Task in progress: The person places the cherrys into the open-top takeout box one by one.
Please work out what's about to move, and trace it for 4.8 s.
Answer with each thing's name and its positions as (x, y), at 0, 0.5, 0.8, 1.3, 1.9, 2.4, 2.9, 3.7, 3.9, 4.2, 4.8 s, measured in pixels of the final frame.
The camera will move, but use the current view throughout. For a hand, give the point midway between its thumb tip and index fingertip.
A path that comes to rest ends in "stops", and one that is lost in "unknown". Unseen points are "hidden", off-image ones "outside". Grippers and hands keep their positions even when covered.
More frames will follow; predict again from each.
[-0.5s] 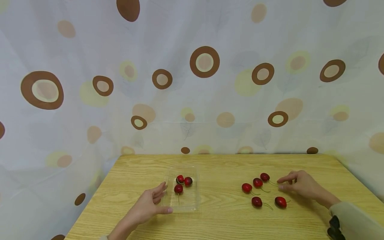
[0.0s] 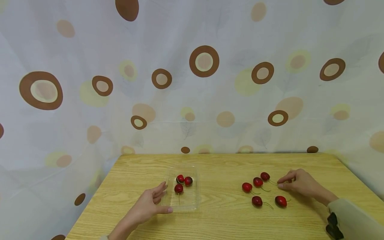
dark red cherry: (265, 177) (265, 177) (265, 177) (266, 177) (266, 178) (266, 178) (261, 175) (240, 171) (232, 171) (220, 172) (201, 175)
right hand: (278, 182) (278, 182) (278, 182) (279, 181) (281, 178) (280, 177) (276, 174) (256, 170) (249, 170) (237, 171) (218, 172)

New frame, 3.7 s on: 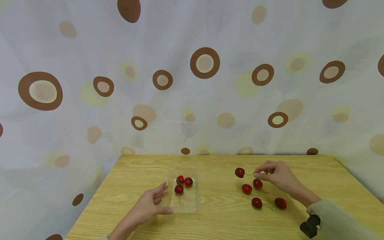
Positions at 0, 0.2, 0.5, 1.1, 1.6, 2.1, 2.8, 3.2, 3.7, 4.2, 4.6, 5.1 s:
dark red cherry: (240, 173) (232, 172) (220, 174) (201, 176) (189, 180) (181, 186) (179, 189) (188, 195) stops
right hand: (256, 172) (249, 171) (237, 172) (218, 173) (206, 177) (197, 181) (195, 184) (196, 182) (219, 173) (254, 170) (274, 176) (291, 190)

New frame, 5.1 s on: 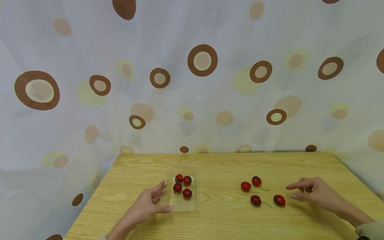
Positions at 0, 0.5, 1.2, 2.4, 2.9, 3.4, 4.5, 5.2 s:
red cherry with dark tip: (279, 200) (279, 200) (279, 200) (276, 196) (271, 190) (259, 184) (217, 176) (195, 176)
right hand: (290, 187) (290, 193) (288, 194) (285, 191) (280, 186) (268, 179) (227, 172) (205, 172)

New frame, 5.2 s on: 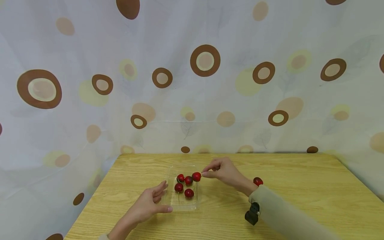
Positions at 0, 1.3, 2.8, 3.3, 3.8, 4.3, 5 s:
red cherry with dark tip: (196, 177) (184, 180) (189, 187) stops
right hand: (207, 172) (192, 175) (258, 175) (272, 185) (271, 187) stops

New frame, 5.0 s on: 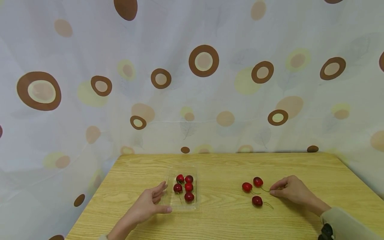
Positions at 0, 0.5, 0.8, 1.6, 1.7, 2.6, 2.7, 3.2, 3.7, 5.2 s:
red cherry: (258, 182) (260, 182) (259, 182) (258, 180) (257, 179) (244, 171) (241, 170) (229, 168) (217, 168) (184, 178)
right hand: (271, 188) (274, 185) (274, 183) (271, 181) (270, 180) (257, 172) (255, 172) (244, 169) (232, 168) (200, 176)

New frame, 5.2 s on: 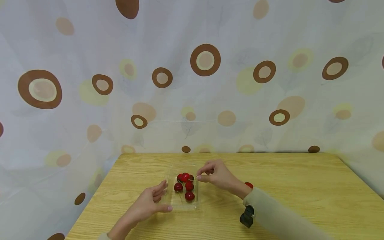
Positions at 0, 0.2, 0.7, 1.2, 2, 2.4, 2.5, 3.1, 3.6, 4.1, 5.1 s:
red cherry: (185, 177) (182, 180) (177, 185) (175, 188) (175, 196) stops
right hand: (201, 175) (197, 177) (192, 181) (190, 183) (190, 184) (210, 176) (218, 174) (258, 179) (261, 189) (262, 191) (264, 187)

